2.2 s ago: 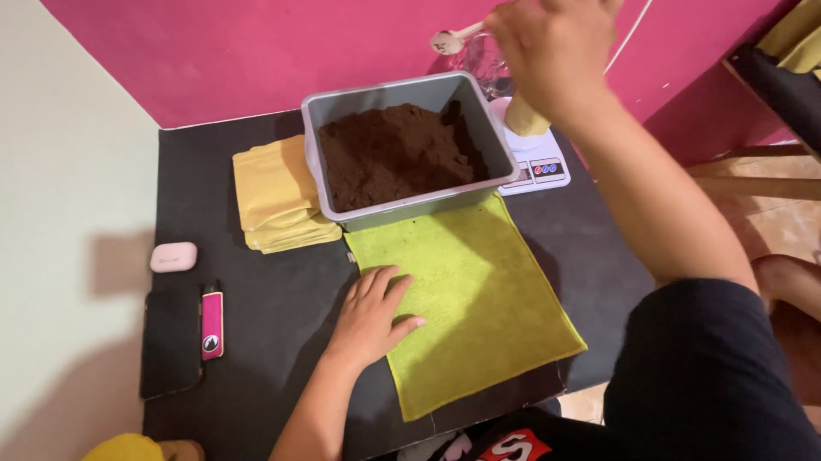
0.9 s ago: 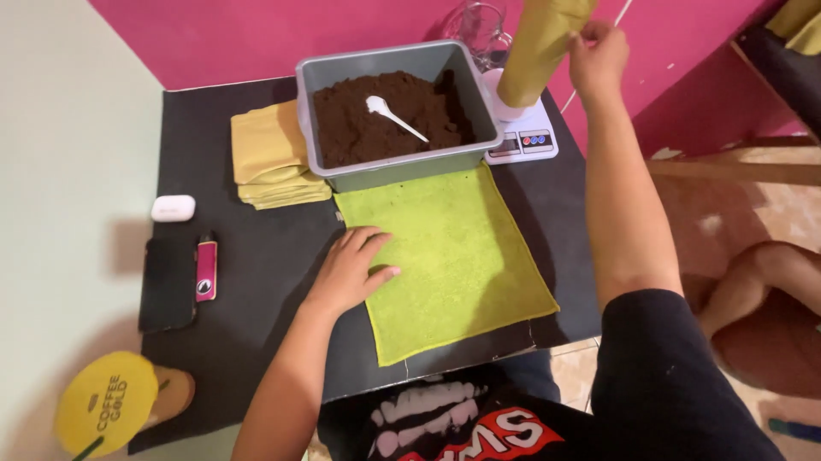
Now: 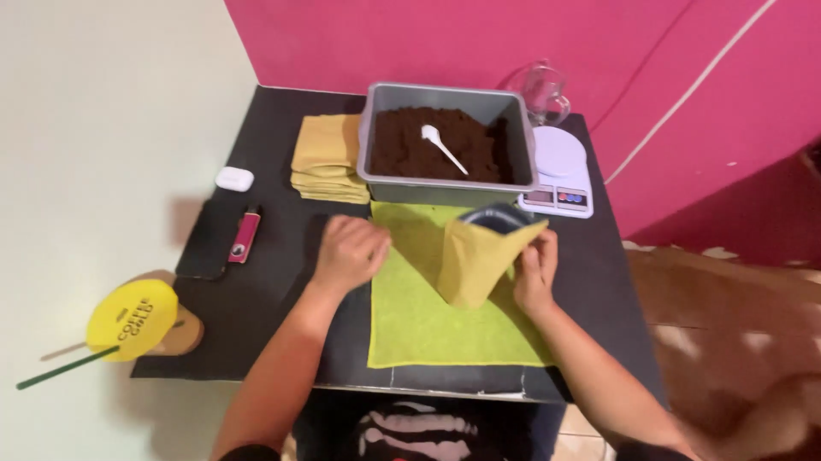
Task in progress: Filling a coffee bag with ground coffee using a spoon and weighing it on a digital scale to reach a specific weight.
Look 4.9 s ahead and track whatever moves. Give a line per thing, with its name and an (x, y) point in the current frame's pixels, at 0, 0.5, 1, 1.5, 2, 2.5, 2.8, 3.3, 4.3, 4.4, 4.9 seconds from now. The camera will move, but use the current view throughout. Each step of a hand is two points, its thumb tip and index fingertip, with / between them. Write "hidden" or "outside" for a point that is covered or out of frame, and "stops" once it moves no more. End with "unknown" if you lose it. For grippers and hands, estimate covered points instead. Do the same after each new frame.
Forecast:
open kraft paper coffee bag: (482, 256) (478, 254) (480, 258) (482, 251) (480, 257) (480, 249) (500, 186) (457, 263) (462, 245) (459, 223) (463, 237)
left hand: (391, 239)/(386, 240) (265, 210)/(226, 198) (432, 280)/(428, 247) (403, 252)/(390, 245) (297, 203)/(259, 176) (459, 326)/(446, 266) (490, 258)/(464, 192) (441, 326)/(436, 270) (444, 303)/(436, 263) (449, 292)/(437, 251) (443, 294)/(437, 252)
right hand: (534, 247)/(525, 234) (531, 255)/(506, 218) (526, 245)/(495, 220) (487, 285)/(483, 261) (496, 285)/(481, 249) (465, 307)/(480, 267) (469, 254)/(493, 203) (450, 331)/(467, 282) (453, 305)/(464, 266) (454, 290)/(467, 256) (456, 300)/(464, 266)

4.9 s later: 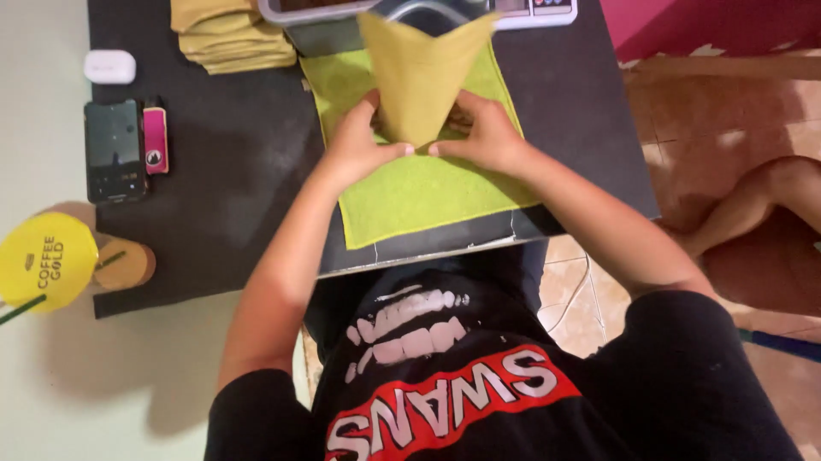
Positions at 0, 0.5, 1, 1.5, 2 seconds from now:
open kraft paper coffee bag: (422, 72) (417, 86) (411, 99) (409, 98) (409, 105)
left hand: (412, 148)/(394, 100) (427, 50)/outside (421, 179)/(388, 116) (418, 247)/(390, 213) (387, 323)/(392, 308)
right hand: (427, 152)/(429, 109) (433, 41)/outside (418, 180)/(429, 141) (412, 174)/(429, 135) (414, 171)/(422, 127)

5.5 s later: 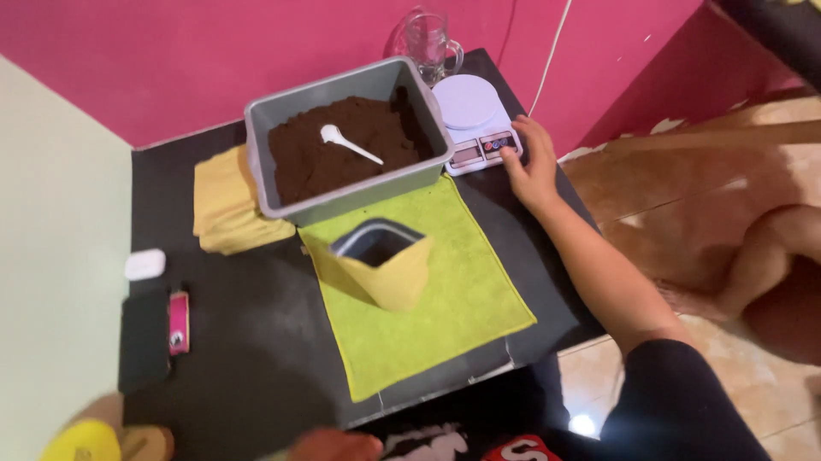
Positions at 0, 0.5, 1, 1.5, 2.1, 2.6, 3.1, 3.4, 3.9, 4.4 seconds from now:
open kraft paper coffee bag: (386, 265) (398, 221) (404, 271) (399, 266) (427, 329) (434, 335) (429, 333) (400, 238) (430, 261) (431, 166)
left hand: (377, 446)/(367, 459) (411, 303)/(386, 258) (400, 348)/(376, 297) (398, 332)/(368, 292) (381, 320)/(381, 310) (381, 321)/(384, 311) (390, 331)/(393, 293) (397, 317)/(368, 271) (413, 332)/(372, 275) (406, 265)/(343, 201)
right hand: (505, 146)/(514, 124) (399, 300)/(396, 258) (421, 329)/(408, 278) (421, 299)/(426, 291) (424, 327)/(436, 309) (425, 326)/(440, 306) (416, 316)/(399, 290) (406, 311)/(393, 260) (438, 324)/(424, 284) (422, 256)/(425, 180)

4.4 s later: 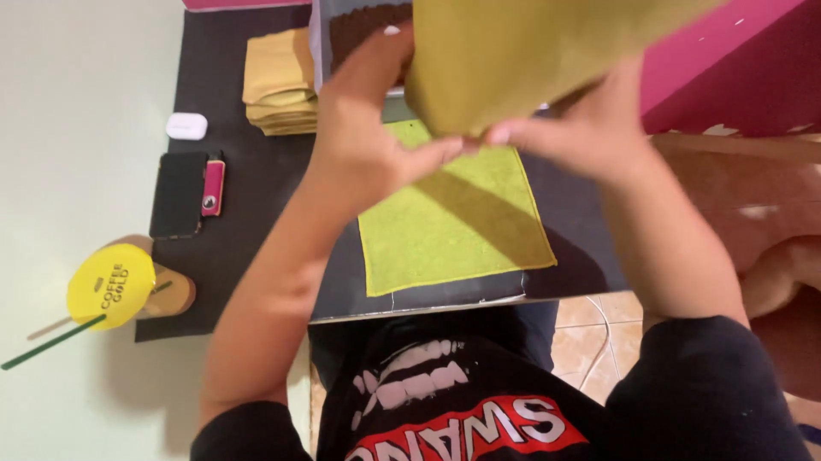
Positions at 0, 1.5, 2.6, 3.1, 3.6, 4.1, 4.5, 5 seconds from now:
open kraft paper coffee bag: (513, 54) (469, 30) (418, 190) (436, 223) (445, 265) (422, 211) (472, 43) (421, 179)
left hand: (473, 137)/(436, 43) (464, 163)/(431, 61) (423, 254)/(397, 212) (424, 256)/(411, 205) (409, 243)/(422, 207) (427, 257)/(415, 215) (476, 140)/(426, 69) (426, 238)/(401, 203)
right hand: (492, 130)/(515, 51) (463, 160)/(469, 96) (433, 252)/(438, 203) (427, 250)/(424, 203) (445, 224)/(428, 208) (434, 250)/(432, 204) (470, 143)/(484, 87) (440, 232)/(437, 184)

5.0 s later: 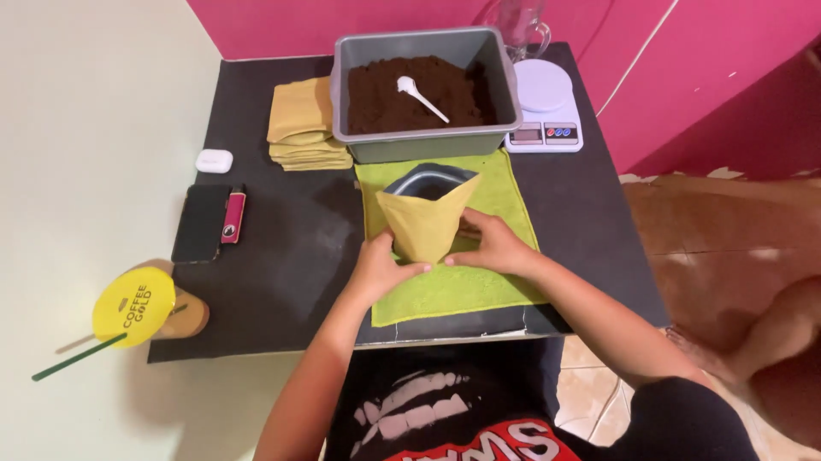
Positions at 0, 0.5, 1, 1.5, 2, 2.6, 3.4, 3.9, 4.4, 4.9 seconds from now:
open kraft paper coffee bag: (426, 214) (497, 109) (428, 175) (428, 192) stops
left hand: (429, 269)/(407, 235) (463, 211)/(423, 140) (430, 231)/(417, 190) (425, 245)/(406, 215) (413, 252)/(397, 216) (398, 266)/(378, 222) (360, 300)/(325, 251) (402, 452)/(416, 447) (407, 351)/(394, 305) (397, 359)/(389, 307)
right hand: (443, 264)/(441, 218) (456, 203)/(468, 127) (436, 228)/(437, 202) (443, 247)/(445, 195) (450, 253)/(456, 192) (447, 245)/(456, 205) (447, 242)/(455, 207) (448, 244)/(454, 208) (450, 243)/(456, 207) (478, 320)/(476, 262)

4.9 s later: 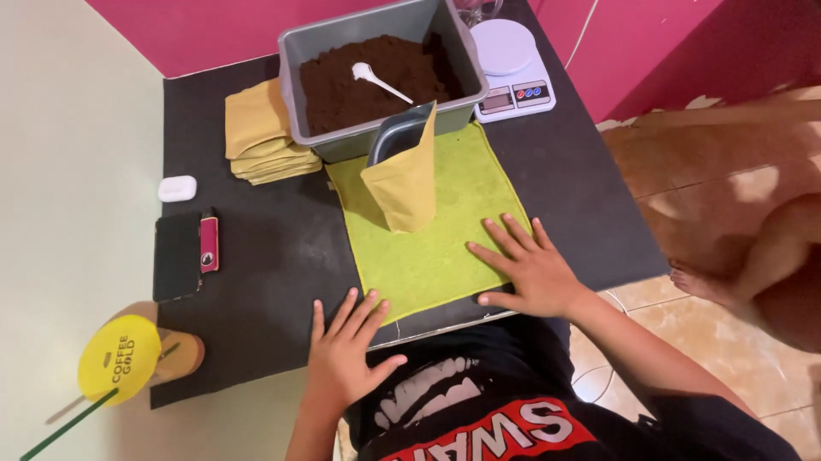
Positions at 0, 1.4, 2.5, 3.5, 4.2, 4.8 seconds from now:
left hand: (406, 355)/(388, 304) (368, 212)/(352, 172) (371, 216)/(355, 175) (375, 213)/(358, 176) (426, 215)/(392, 174) (414, 239)/(387, 205)
right hand: (480, 301)/(469, 242) (452, 173)/(456, 142) (469, 145)/(477, 132) outside (427, 217)/(416, 168) (438, 233)/(429, 183)

